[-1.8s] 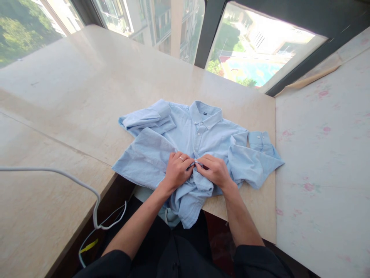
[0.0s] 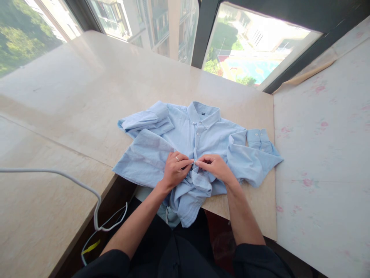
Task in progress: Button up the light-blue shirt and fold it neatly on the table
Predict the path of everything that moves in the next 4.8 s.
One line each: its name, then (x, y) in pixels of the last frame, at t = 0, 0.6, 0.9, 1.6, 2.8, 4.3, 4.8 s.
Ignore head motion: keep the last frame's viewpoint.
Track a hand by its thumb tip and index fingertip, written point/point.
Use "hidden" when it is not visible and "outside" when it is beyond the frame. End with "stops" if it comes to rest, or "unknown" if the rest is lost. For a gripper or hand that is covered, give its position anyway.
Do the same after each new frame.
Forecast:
left hand: (191, 162)/(194, 163) (190, 161)/(192, 161) (190, 161)/(192, 161) (190, 162)/(193, 163) (187, 158)/(190, 157) (194, 148)/(195, 149) (192, 152)/(194, 150)
right hand: (196, 163)/(195, 166) (197, 163)/(191, 162) (196, 165)/(191, 163) (195, 166)/(192, 165) (192, 154)/(195, 151) (198, 149)/(203, 155) (195, 150)/(201, 154)

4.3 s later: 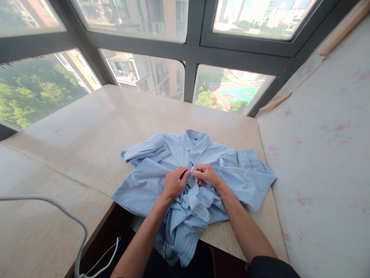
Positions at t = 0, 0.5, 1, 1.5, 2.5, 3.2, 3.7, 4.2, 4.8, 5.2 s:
left hand: (189, 172)/(190, 172) (187, 176)/(190, 173) (188, 175)/(190, 171) (187, 174)/(189, 173) (186, 174)/(190, 175) (181, 170)/(183, 171) (184, 171)/(185, 176) (185, 172)/(186, 177) (188, 165)/(185, 158) (190, 164)/(190, 158)
right hand: (192, 173)/(197, 178) (190, 173)/(196, 177) (192, 173)/(195, 179) (190, 172)/(194, 178) (192, 175)/(199, 178) (194, 174)/(200, 177) (195, 163)/(203, 171) (188, 161)/(190, 160) (191, 158)/(192, 159) (190, 162)/(191, 163)

